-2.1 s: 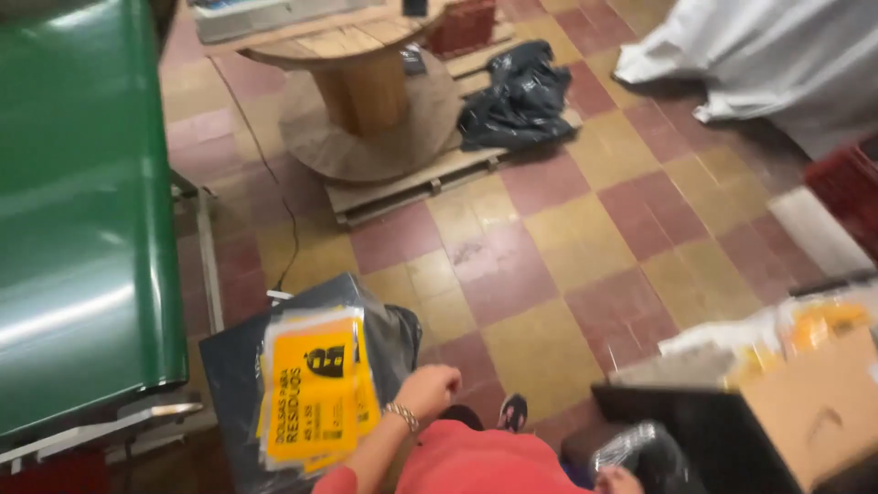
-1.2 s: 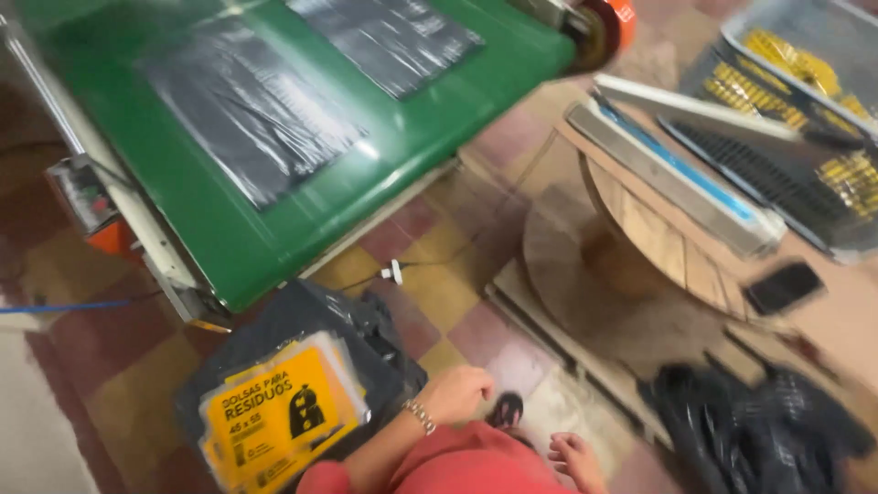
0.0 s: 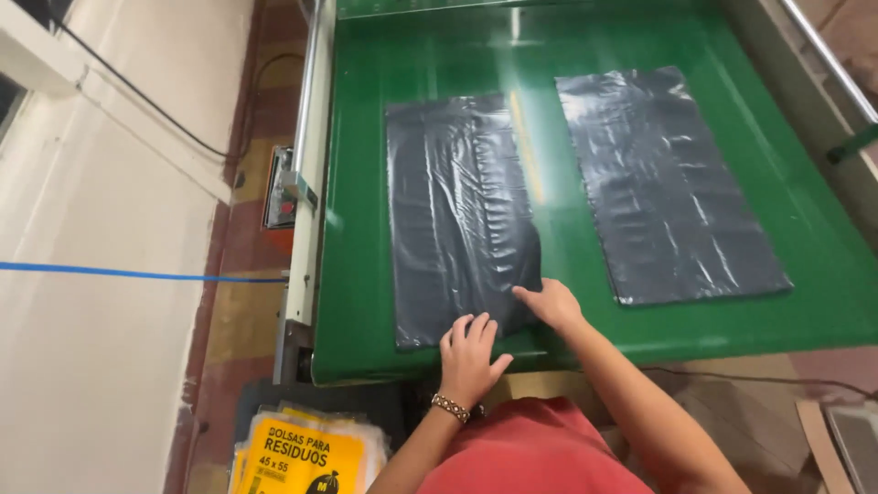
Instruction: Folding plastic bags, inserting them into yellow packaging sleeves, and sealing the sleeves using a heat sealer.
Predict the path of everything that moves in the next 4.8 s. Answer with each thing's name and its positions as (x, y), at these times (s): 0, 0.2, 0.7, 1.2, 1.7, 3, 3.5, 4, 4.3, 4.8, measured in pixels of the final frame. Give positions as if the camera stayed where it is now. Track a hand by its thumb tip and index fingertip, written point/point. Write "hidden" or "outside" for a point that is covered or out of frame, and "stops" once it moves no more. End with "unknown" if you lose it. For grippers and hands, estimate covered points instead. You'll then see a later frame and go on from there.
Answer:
black plastic bag stack: (461, 220) (462, 217) (483, 207) (479, 210) (475, 209) (482, 237) (499, 271) (482, 271) stops
black plastic bag stack: (668, 185) (668, 185) (668, 185) (668, 185) (668, 185) (668, 185) (668, 185) (653, 185) (644, 190) (665, 177)
left hand: (508, 360)/(492, 325) (483, 350)/(468, 314) (435, 286)/(432, 278) (419, 222)/(413, 219) (414, 226)/(415, 225) (444, 291)/(427, 243) (464, 254)/(474, 276) (459, 257)/(449, 239) (647, 313)/(647, 277) (686, 321)/(659, 274)
right hand: (512, 289)/(529, 294) (523, 290)/(541, 268) (581, 274)/(564, 277) (507, 158)/(540, 144) (498, 139)/(518, 128) (515, 228)/(532, 194) (509, 321)/(499, 313) (717, 264)/(734, 257) (734, 275)/(772, 275) (764, 237)/(783, 212)

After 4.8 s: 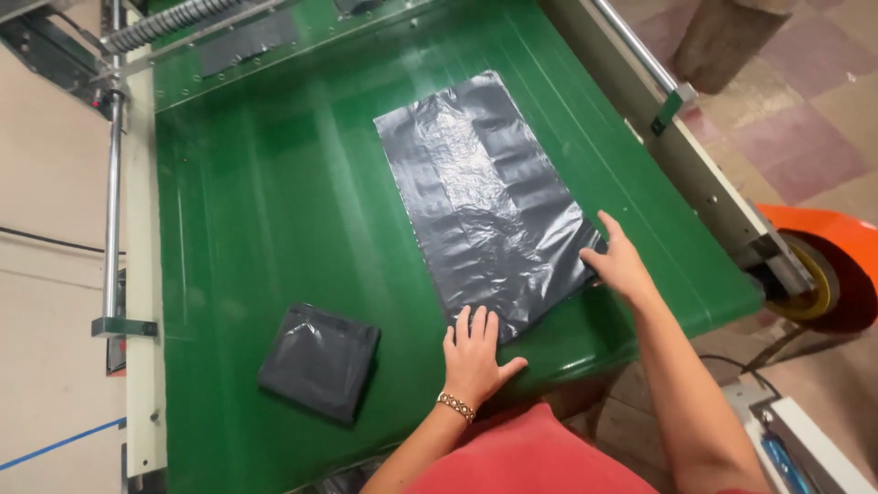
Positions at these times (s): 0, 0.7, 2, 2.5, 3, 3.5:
black plastic bag stack: (483, 206) (499, 240) (513, 279) (520, 267) (509, 280) (524, 307)
left hand: (525, 362)/(493, 316) (435, 262)/(425, 259) (413, 266)/(419, 264) (491, 265)/(476, 239) (485, 349)/(465, 308) (501, 297)/(506, 310)
right hand: (581, 253)/(599, 217) (571, 183)/(566, 213) (572, 256)/(580, 250) (465, 253)/(465, 229) (537, 266)/(543, 227) (559, 373)/(527, 356)

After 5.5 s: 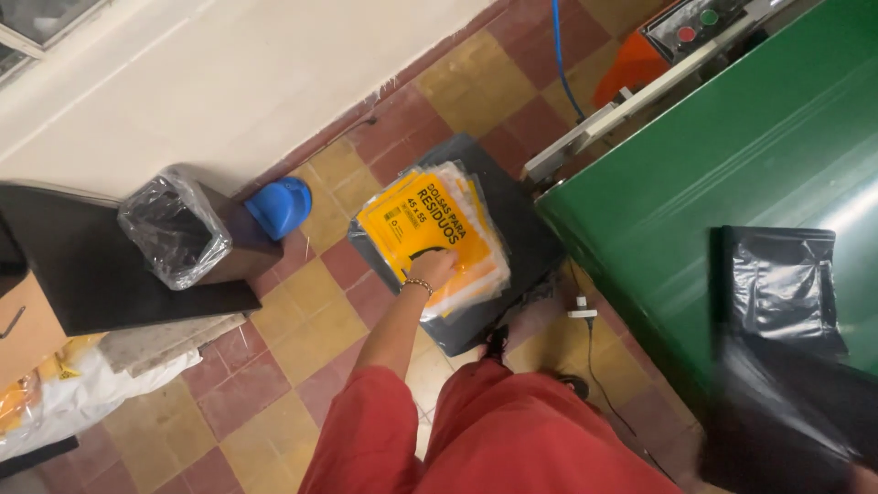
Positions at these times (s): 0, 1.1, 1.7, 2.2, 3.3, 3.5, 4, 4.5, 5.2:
black plastic bag stack: (779, 288) (779, 288) (779, 288) (779, 288) (779, 288) (779, 288) (779, 288) (779, 288) (796, 309)
black plastic bag stack: hidden (508, 297) outside outside (838, 484) (836, 488) (857, 483) outside hidden
yellow packaging sleeve: (428, 233) (461, 120) outside outside outside outside outside outside outside
left hand: (457, 272)/(451, 265) (497, 199)/(497, 189) outside outside outside outside (876, 404)/(869, 396) outside (817, 264)/(827, 224)

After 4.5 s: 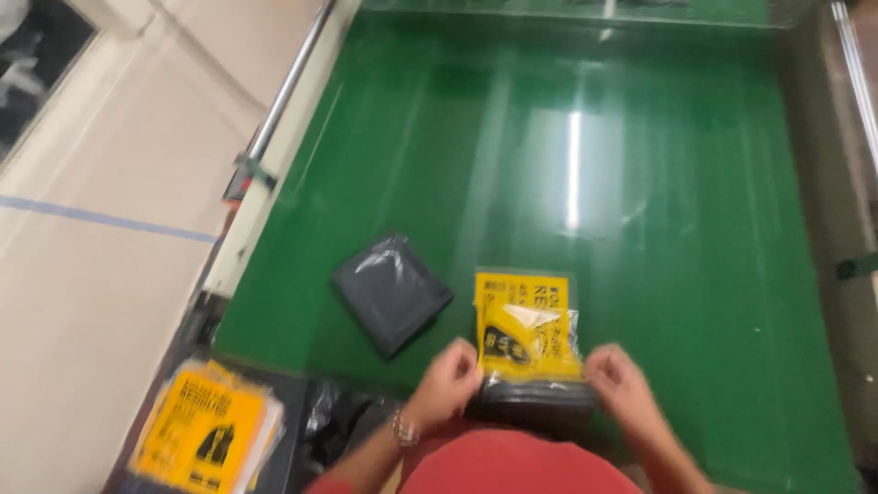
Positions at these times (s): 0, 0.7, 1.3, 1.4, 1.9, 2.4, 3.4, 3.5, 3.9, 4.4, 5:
black plastic bag stack: (391, 292) (401, 287) (384, 329) (399, 327) (421, 325) (309, 405) (311, 413) (359, 401) (480, 408) (466, 367) (424, 363)
yellow packaging sleeve: (528, 329) (576, 316) (559, 311) stops
yellow packaging sleeve: (202, 432) (202, 432) (202, 432) (202, 432) (206, 421) (160, 427) (136, 309) (219, 273) (398, 264) (395, 262) (403, 265)
left hand: (481, 366)/(472, 368) (375, 257)/(357, 234) (229, 390)/(234, 384) (231, 412)/(231, 412) (237, 434)/(236, 435) (156, 439)/(164, 447) (133, 327)/(149, 320) (234, 295)/(243, 291) (429, 315)/(426, 305) (431, 303)/(424, 301) (383, 321)/(374, 320)
right hand: (586, 366)/(589, 367) (622, 362)/(632, 348) (375, 321)/(393, 308) (387, 321)/(408, 308) (400, 335)/(430, 322) (290, 390)/(302, 371) (303, 414)/(312, 389) (355, 407)/(367, 385) (491, 409)/(507, 387) (480, 362)/(487, 347) (457, 317)/(470, 313)

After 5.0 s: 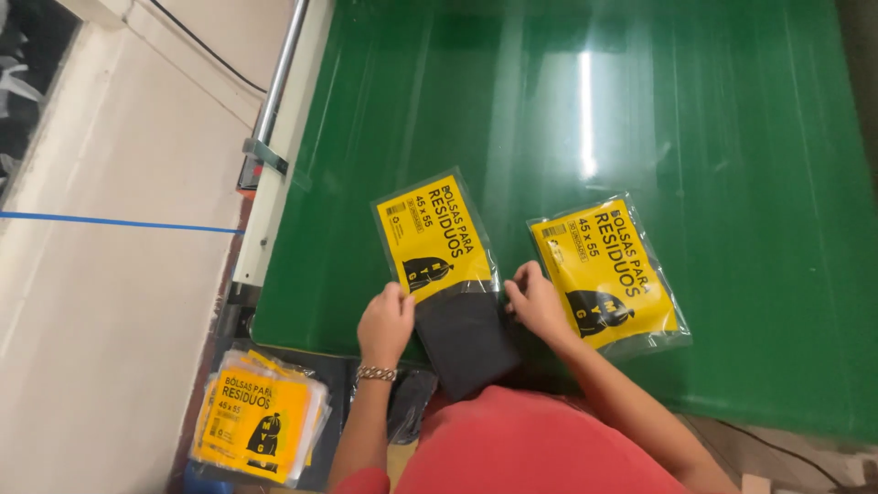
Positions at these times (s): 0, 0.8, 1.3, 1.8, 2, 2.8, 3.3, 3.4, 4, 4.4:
yellow packaging sleeve: (434, 240) (452, 298) outside outside outside outside outside outside outside outside
left hand: (422, 298)/(412, 299) (420, 354)/(408, 345) (471, 410)/(505, 398) outside outside outside outside outside outside outside
right hand: (496, 287)/(509, 282) (531, 323)/(530, 322) (472, 451)/(458, 455) outside outside outside outside outside outside outside

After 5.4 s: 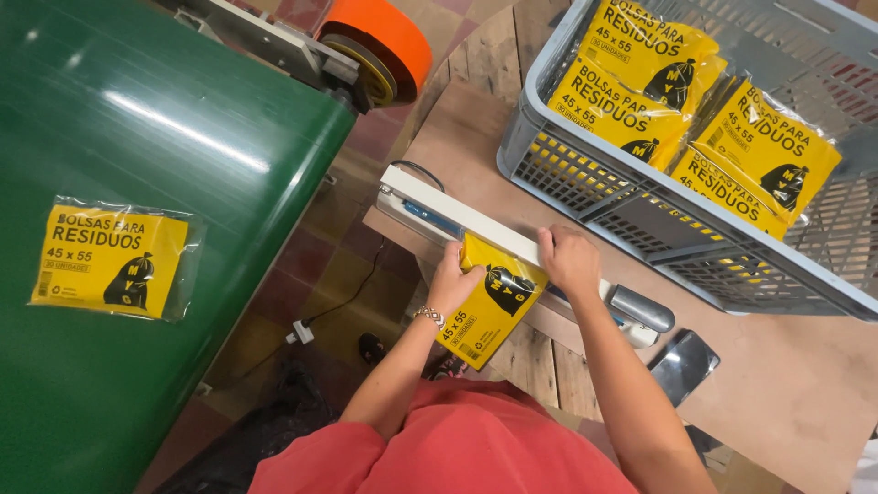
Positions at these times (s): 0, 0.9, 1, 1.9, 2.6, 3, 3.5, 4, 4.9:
yellow packaging sleeve: (114, 259) (114, 259) (114, 259) (114, 259) (114, 259) (100, 267) (108, 256) (247, 287) (479, 310)
yellow packaging sleeve: (490, 299) (436, 308) (398, 312) (136, 374) (216, 361) (382, 312) (810, 164) (654, 63) (654, 63)
white heat sealer arm with black handle: (527, 248) (555, 228) stops
left hand: (490, 271)/(474, 254) (423, 294)/(411, 272) (390, 298)/(378, 276) (101, 343)/(96, 346) (152, 305)/(168, 316) (161, 214)/(169, 203) (156, 217)/(155, 233) (202, 292)/(211, 284) (453, 255)/(457, 260)
right hand: (541, 230)/(549, 244) (450, 268)/(462, 255) (406, 285)/(417, 265) (152, 347)/(162, 343) (256, 366)/(261, 345) (419, 324)/(427, 308) (811, 185)/(837, 173) (440, 332)/(451, 269) (529, 291)/(529, 284)

